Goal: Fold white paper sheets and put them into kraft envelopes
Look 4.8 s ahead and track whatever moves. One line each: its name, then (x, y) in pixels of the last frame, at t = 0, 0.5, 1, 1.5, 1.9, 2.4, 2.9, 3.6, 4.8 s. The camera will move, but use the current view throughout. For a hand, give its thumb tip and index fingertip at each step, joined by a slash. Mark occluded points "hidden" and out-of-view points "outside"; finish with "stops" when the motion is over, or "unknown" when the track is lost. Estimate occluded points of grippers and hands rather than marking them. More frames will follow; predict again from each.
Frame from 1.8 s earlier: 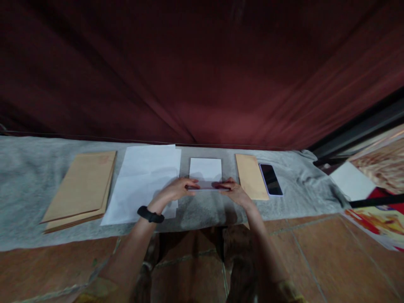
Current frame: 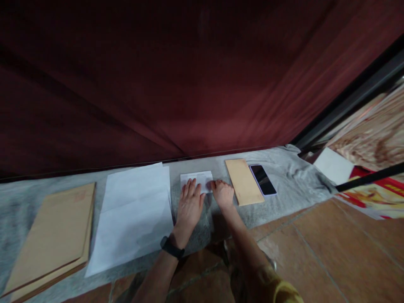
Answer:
folded white paper sheet: (197, 183) (197, 183) (197, 183) (197, 183) (198, 184) (199, 184) (191, 189) (203, 188) (204, 198)
left hand: (200, 192)/(197, 185) (205, 199)/(202, 186) (206, 200)/(204, 186) (209, 201)/(205, 186) (210, 202)/(206, 187) (206, 202)/(195, 186) (200, 196)/(200, 179) (192, 190)/(189, 191) (190, 203)/(185, 196)
right hand: (213, 183)/(216, 188) (213, 181)/(215, 186) (212, 180)/(215, 185) (213, 183)/(215, 184) (213, 186)/(213, 185) (212, 188)/(214, 191) (206, 190)/(207, 193) (216, 192)/(216, 194) (210, 194)/(208, 186)

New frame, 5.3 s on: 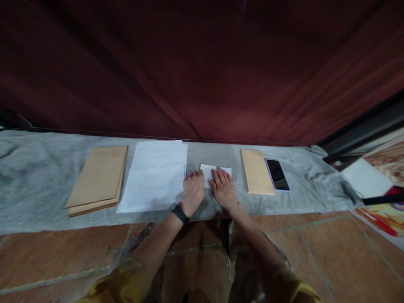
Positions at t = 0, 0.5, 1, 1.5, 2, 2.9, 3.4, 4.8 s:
left hand: (203, 179)/(202, 171) (223, 187)/(220, 171) (216, 184)/(214, 172) (212, 183)/(206, 170) (207, 183)/(205, 170) (201, 179)/(201, 169) (201, 180)/(199, 171) (203, 183)/(203, 182)
right hand: (212, 182)/(214, 171) (216, 187)/(212, 174) (220, 184)/(218, 173) (223, 184)/(226, 172) (211, 184)/(213, 171) (214, 183)/(216, 172) stops

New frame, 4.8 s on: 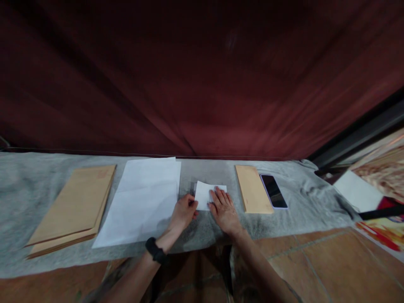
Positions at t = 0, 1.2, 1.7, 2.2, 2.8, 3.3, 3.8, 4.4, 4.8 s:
folded white paper sheet: (210, 197) (217, 186) (217, 186) (210, 200) stops
left hand: (197, 203)/(197, 203) (210, 206)/(214, 203) (203, 187)/(197, 177) (196, 193)/(195, 193) (198, 198)/(199, 189) (222, 227)/(223, 209) (220, 232)/(224, 214) (221, 233)/(224, 214) (217, 233)/(221, 214)
right hand: (211, 205)/(211, 192) (217, 195)/(212, 186) (235, 188)/(231, 185) (226, 196)/(224, 198) (225, 198)/(225, 198) (224, 196)/(223, 195) (225, 197)/(225, 196) (225, 196)/(224, 190) (208, 210)/(207, 197)

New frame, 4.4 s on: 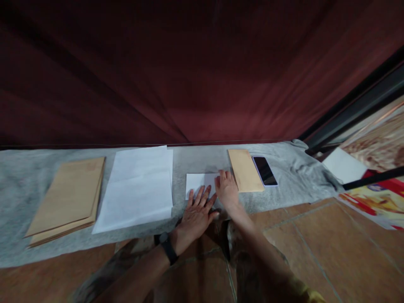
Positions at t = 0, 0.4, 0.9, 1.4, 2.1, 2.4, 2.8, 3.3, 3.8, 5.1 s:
left hand: (215, 212)/(217, 195) (211, 212)/(215, 196) (206, 211)/(197, 191) (202, 197)/(201, 181) (206, 190)/(199, 177) (209, 192)/(200, 177) (200, 193)/(201, 178) (199, 196)/(199, 181) (201, 207)/(203, 191) (204, 217)/(201, 198)
right hand: (217, 179)/(217, 173) (201, 193)/(200, 182) (207, 192)/(210, 179) (208, 193)/(213, 179) (213, 190)/(217, 178) (214, 189)/(217, 177) (203, 197)/(203, 181) (203, 196)/(203, 183) (206, 195)/(203, 184) (203, 213)/(200, 198)

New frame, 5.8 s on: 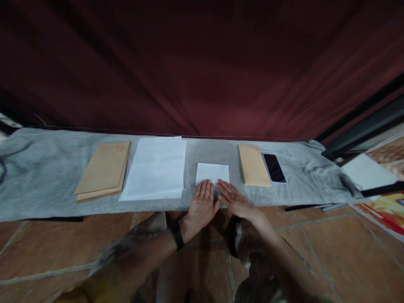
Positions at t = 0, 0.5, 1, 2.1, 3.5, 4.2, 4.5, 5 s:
left hand: (217, 201)/(213, 184) (213, 194)/(211, 179) (215, 181)/(215, 169) (210, 185)/(211, 172) (216, 197)/(213, 183) (212, 203)/(202, 184) (210, 200)/(198, 182) (217, 204)/(212, 184)
right hand: (219, 198)/(216, 185) (221, 196)/(220, 183) (220, 181)/(218, 171) (222, 182)/(225, 170) (226, 172)/(225, 166) (216, 198)/(218, 182) (220, 198)/(222, 183) (225, 194)/(223, 183)

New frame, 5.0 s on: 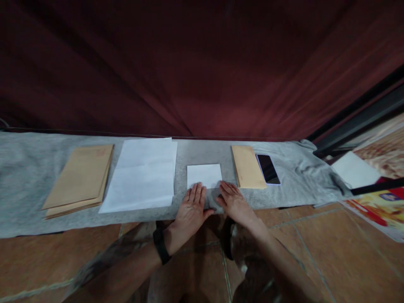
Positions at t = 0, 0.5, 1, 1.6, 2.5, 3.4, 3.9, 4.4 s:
folded white paper sheet: (205, 176) (205, 176) (205, 176) (204, 176) (211, 165) (214, 174) (211, 177) (210, 180)
left hand: (211, 210)/(205, 189) (207, 206)/(197, 188) (206, 204)/(192, 188) (207, 202)/(193, 186) (213, 202)/(216, 184) (206, 192)/(210, 190) (200, 181)/(199, 183) (194, 180)/(196, 181)
right hand: (219, 199)/(217, 188) (222, 195)/(218, 190) (223, 193)/(218, 189) (224, 184)/(222, 181) (228, 172)/(232, 173) (212, 189)/(209, 190) (202, 197)/(201, 195) (224, 177)/(225, 170)

